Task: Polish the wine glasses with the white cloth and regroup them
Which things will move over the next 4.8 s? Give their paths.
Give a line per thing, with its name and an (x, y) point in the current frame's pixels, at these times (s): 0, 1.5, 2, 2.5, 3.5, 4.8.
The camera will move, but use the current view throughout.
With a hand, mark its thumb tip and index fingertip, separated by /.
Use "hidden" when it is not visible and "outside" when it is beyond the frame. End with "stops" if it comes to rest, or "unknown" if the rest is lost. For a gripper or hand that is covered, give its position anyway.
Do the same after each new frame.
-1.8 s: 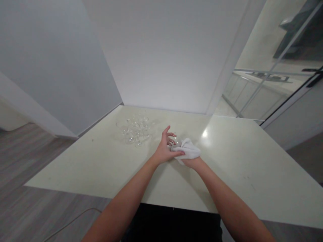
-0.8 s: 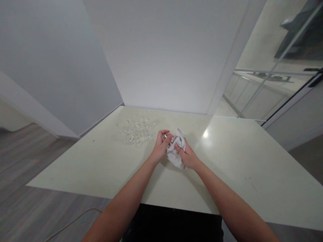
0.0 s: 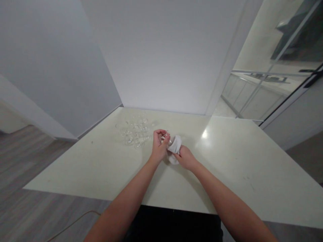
white cloth: (175, 148) (166, 151) hidden hidden (174, 144) (182, 140)
clear wine glass: (168, 141) (227, 136) (221, 134) stops
clear wine glass: hidden hidden hidden (145, 136) (149, 129) (175, 143)
left hand: (168, 135)/(164, 133) (235, 138)/(228, 126) (229, 135)/(222, 123) (189, 131)/(179, 116) (156, 131)/(152, 127) (172, 135)/(172, 131)

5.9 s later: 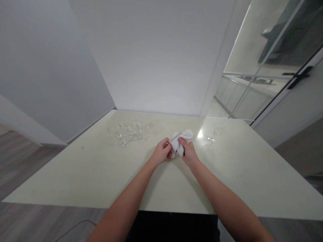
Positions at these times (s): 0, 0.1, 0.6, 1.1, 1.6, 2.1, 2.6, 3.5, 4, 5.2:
white cloth: (180, 142) (181, 141) (184, 141) (182, 143) (178, 145) (180, 149) (181, 157) (183, 155) (182, 153) (175, 160)
left hand: (174, 144)/(171, 148) (177, 151)/(173, 150) (175, 146)/(173, 147) (174, 145)/(172, 147) (162, 140)/(164, 145) (159, 137)/(162, 143) (161, 141)/(164, 150) (163, 141)/(163, 150) (156, 135)/(160, 145) (171, 146)/(176, 144)
right hand: (179, 139)/(180, 137) (180, 137)/(180, 137) (187, 134)/(184, 135) (184, 136)/(183, 137) (173, 151)/(178, 137) (182, 138)/(174, 141) (174, 154)/(173, 154) (174, 149)/(174, 151) (176, 148)/(173, 144) (167, 157)/(167, 158)

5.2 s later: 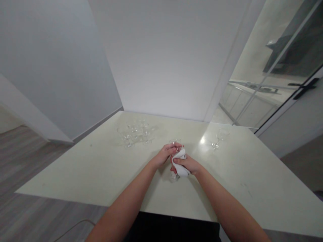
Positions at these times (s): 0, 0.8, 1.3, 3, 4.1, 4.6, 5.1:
white cloth: (180, 163) (177, 163) (177, 160) (178, 144) hidden hidden (186, 160)
clear wine glass: (175, 153) (175, 149) (174, 146) (202, 137) (208, 138) stops
left hand: (177, 148)/(181, 147) (177, 146)/(174, 140) (178, 143)/(175, 139) (210, 138)/(201, 127) (213, 138)/(208, 129) (213, 139)/(209, 129) (197, 144)/(197, 133)
right hand: (172, 160)/(171, 160) (169, 157)/(171, 156) (171, 154)/(171, 154) (176, 150)/(174, 148) unknown

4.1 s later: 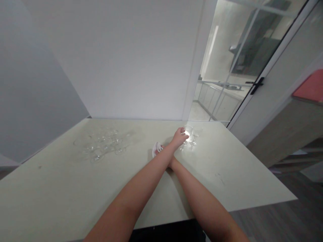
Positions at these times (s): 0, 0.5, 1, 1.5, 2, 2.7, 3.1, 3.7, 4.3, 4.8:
white cloth: hidden hidden (165, 163) (157, 155) (148, 150) (155, 154) (154, 156) (156, 148) (150, 149) (159, 156)
left hand: (190, 137)/(185, 128) (190, 137)/(186, 128) (173, 145)/(172, 134) (157, 151)/(154, 147) (147, 143)/(148, 149) (148, 146)/(148, 148) (141, 142)/(147, 142) (137, 138)/(147, 141) (141, 144)/(139, 142) (156, 158)/(154, 159)

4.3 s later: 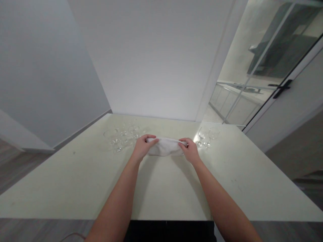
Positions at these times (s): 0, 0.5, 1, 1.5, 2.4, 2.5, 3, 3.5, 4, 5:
white cloth: (166, 146) (175, 154) (166, 150) (168, 147) (174, 149) (175, 147) (181, 145) (180, 145) (185, 142) (177, 149)
clear wine glass: (135, 138) (135, 138) (135, 138) (135, 138) (135, 136) (137, 135) (171, 144) (175, 145) (179, 144) (173, 149)
left hand: (158, 141)/(156, 138) (173, 155)/(170, 155) (166, 140)/(159, 131) (164, 145)/(163, 142) (143, 133)/(125, 129) (144, 133)/(129, 128) (174, 149)/(171, 136) (176, 152)/(172, 135) (174, 151)/(175, 148) (166, 154)/(171, 156)
right hand: (179, 143)/(179, 141) (178, 143)/(179, 143) (174, 145)/(179, 135) (176, 145)/(176, 145) (182, 143)/(178, 141) (183, 142)/(178, 140) (184, 141)/(176, 139) (178, 144)/(180, 140) (185, 140)/(188, 137) (175, 150)/(176, 142)

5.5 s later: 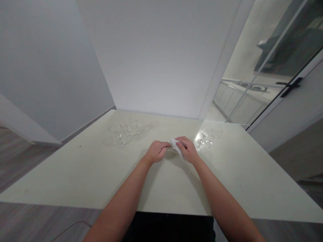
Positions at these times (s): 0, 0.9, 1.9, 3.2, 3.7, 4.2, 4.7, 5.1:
white cloth: (177, 147) (185, 146) (185, 141) (180, 147) (182, 148) (178, 148) (185, 140) (186, 140)
left hand: (167, 149)/(171, 151) (165, 145)/(172, 146) (169, 145)/(172, 148) (162, 141)/(166, 143) (163, 142)/(166, 144) (162, 143)/(164, 144) (161, 140)/(164, 141) (161, 139)/(164, 140)
right hand: (178, 143)/(174, 142) (188, 136)/(176, 141) (178, 146)/(185, 135) (182, 141)/(177, 142) (182, 141)/(176, 142) (180, 142)/(174, 138) (187, 136)/(181, 136) (188, 136)/(182, 135)

